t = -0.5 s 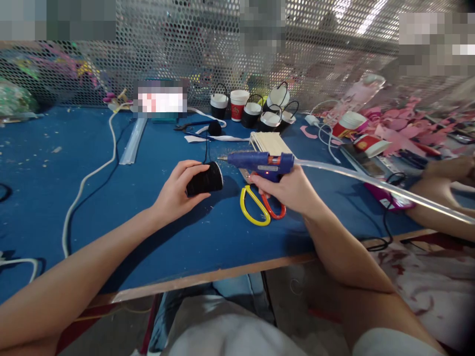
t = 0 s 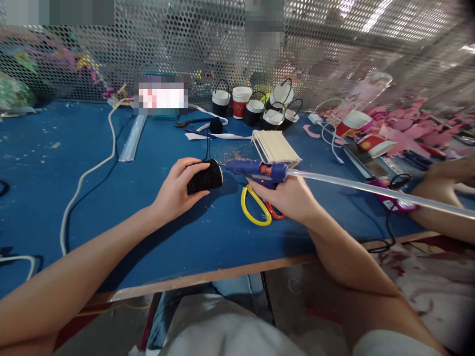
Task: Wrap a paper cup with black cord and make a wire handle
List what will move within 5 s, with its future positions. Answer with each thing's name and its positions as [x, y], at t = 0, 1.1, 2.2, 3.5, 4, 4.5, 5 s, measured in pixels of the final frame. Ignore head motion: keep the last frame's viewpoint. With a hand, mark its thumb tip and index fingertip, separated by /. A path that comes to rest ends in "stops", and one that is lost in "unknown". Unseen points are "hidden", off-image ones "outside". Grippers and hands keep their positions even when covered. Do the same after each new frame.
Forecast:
left hand: [207, 190]/[210, 167] [206, 188]/[205, 163] [207, 187]/[202, 161] [204, 188]/[207, 165] [205, 189]/[210, 168] [207, 190]/[214, 172] [205, 188]/[209, 167]

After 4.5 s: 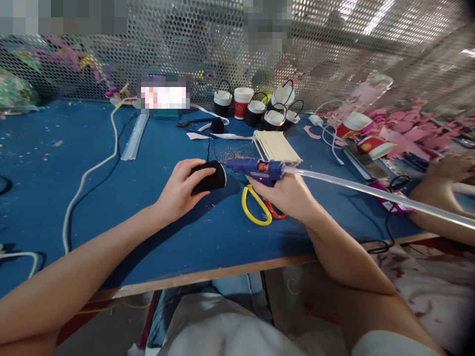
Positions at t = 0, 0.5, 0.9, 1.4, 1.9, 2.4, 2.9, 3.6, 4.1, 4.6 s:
paper cup wrapped in black cord: [209, 177] [205, 175] [203, 174] [204, 177] [211, 183] [215, 189] [213, 193] [215, 194] [215, 191] [216, 189]
blue hot glue gun: [258, 169] [259, 173] [276, 158] [279, 139] [282, 147] stops
black cord: [209, 147] [209, 147] [209, 147] [209, 147] [209, 147] [221, 151] [234, 155] [228, 155] stops
left hand: [208, 189]/[215, 171] [206, 187]/[211, 167] [209, 188]/[206, 162] [211, 188]/[206, 163] [214, 197]/[213, 171] [218, 208]/[216, 177] [219, 204]/[215, 180] [219, 210]/[219, 180] stops
right hand: [251, 180]/[249, 175] [253, 183]/[253, 182] [263, 172]/[266, 172] [276, 141]/[287, 152] unknown

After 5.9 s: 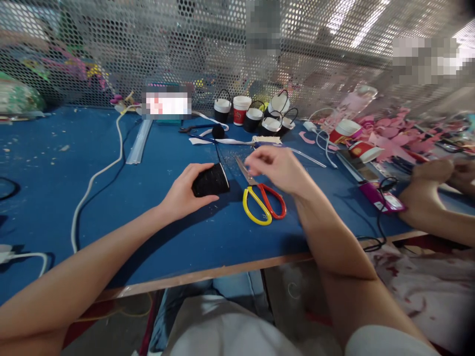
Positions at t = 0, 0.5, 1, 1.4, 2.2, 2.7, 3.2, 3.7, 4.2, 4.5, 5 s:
blue hot glue gun: hidden [274, 150] [279, 135] [268, 164] [264, 180] [265, 179] [266, 179] [267, 179] [267, 177] [266, 175] [264, 173]
left hand: [217, 197]/[214, 166] [214, 193]/[214, 165] [216, 194]/[211, 166] [211, 190]/[209, 165] [210, 188]/[206, 166] [211, 189]/[207, 166] [211, 189]/[207, 166] [211, 190]/[207, 167] [211, 191]/[209, 168] stops
right hand: [248, 163]/[246, 165] [281, 156]/[283, 161] [279, 155]/[282, 144] [258, 178]/[256, 176] [258, 189]/[259, 189] [259, 188]/[260, 187] [258, 189]/[259, 188] [259, 188]/[260, 186] [258, 186]/[259, 184] [257, 185]/[259, 182] [257, 182]/[259, 182]

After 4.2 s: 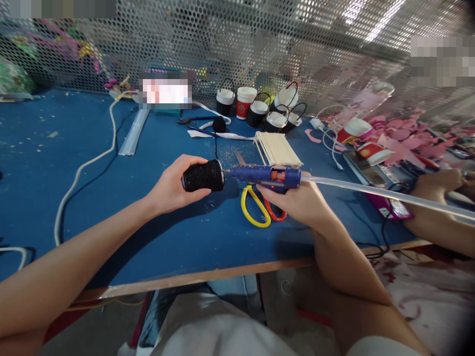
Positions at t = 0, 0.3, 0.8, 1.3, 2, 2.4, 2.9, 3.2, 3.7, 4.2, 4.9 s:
paper cup wrapped in black cord: [203, 177] [204, 178] [206, 179] [208, 180] [204, 176] [202, 174] [201, 171] [201, 168] [202, 169] [205, 173] [210, 184]
blue hot glue gun: [269, 177] [268, 175] [266, 172] [263, 171] [267, 175] [265, 177] [274, 173] [290, 136] [277, 139] [285, 145] [285, 145]
black cord: [216, 147] [216, 147] [216, 147] [216, 147] [216, 147] [216, 147] [216, 147] [216, 147] [216, 147] [219, 147] [226, 155]
left hand: [207, 189]/[206, 164] [207, 190]/[209, 165] [208, 193]/[213, 169] [206, 193]/[216, 174] [206, 188]/[209, 164] [207, 185]/[204, 161] [208, 184]/[201, 157] [205, 176]/[201, 157] [199, 166]/[203, 155] [206, 184]/[207, 160] [214, 192]/[213, 172]
right hand: [258, 186]/[260, 184] [257, 185]/[259, 182] [257, 182]/[259, 181] [255, 181]/[257, 179] [258, 184]/[258, 181] [258, 187]/[259, 186] [260, 184]/[262, 184] [280, 148]/[285, 155] [277, 143]/[286, 149] [227, 155]/[227, 181] [227, 170]/[229, 172]

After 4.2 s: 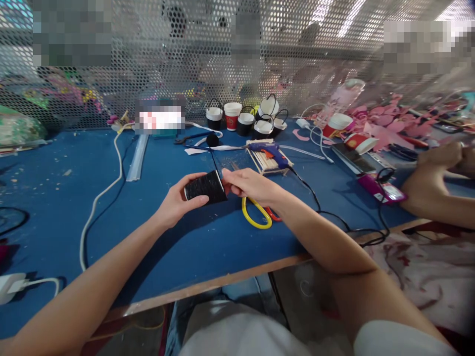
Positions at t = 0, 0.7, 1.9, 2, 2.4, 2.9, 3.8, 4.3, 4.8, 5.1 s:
paper cup wrapped in black cord: [206, 188] [211, 196] [216, 203] [216, 203] [217, 202] [215, 202] [218, 207] [220, 212] [212, 200] [211, 200]
black cord: [215, 162] [222, 168] [223, 166] [223, 166] [224, 166] [224, 167] [222, 171] [216, 173] [211, 165] [211, 165]
left hand: [208, 197]/[206, 176] [216, 204]/[213, 185] [219, 217]/[220, 189] [219, 217]/[220, 189] [220, 218]/[216, 185] [216, 202]/[219, 186] [220, 220]/[222, 192] [222, 226]/[229, 198] [217, 213]/[220, 188] [215, 212]/[219, 187]
right hand: [222, 171]/[225, 192] [224, 183]/[226, 184] [223, 180]/[227, 182] [224, 180]/[227, 182] [224, 181]/[228, 183] [224, 183]/[227, 184] [224, 186]/[225, 186] [222, 186]/[222, 185] [272, 137]/[275, 146] [273, 159]/[275, 159]

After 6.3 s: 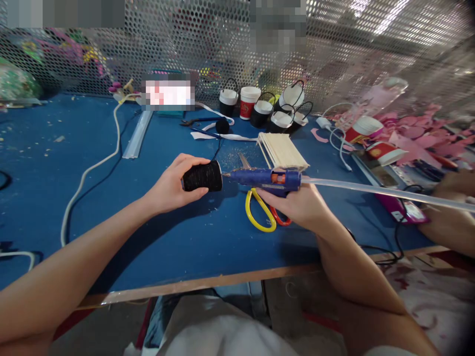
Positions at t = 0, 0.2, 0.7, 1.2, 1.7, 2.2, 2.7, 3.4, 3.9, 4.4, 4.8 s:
left hand: [206, 189]/[210, 164] [206, 190]/[211, 165] [206, 191]/[211, 166] [206, 191]/[212, 167] [206, 191]/[216, 169] [206, 192]/[217, 170] [204, 193]/[218, 173] [205, 192]/[218, 172] [206, 192]/[218, 171] [205, 190]/[216, 169] [205, 189]/[213, 166]

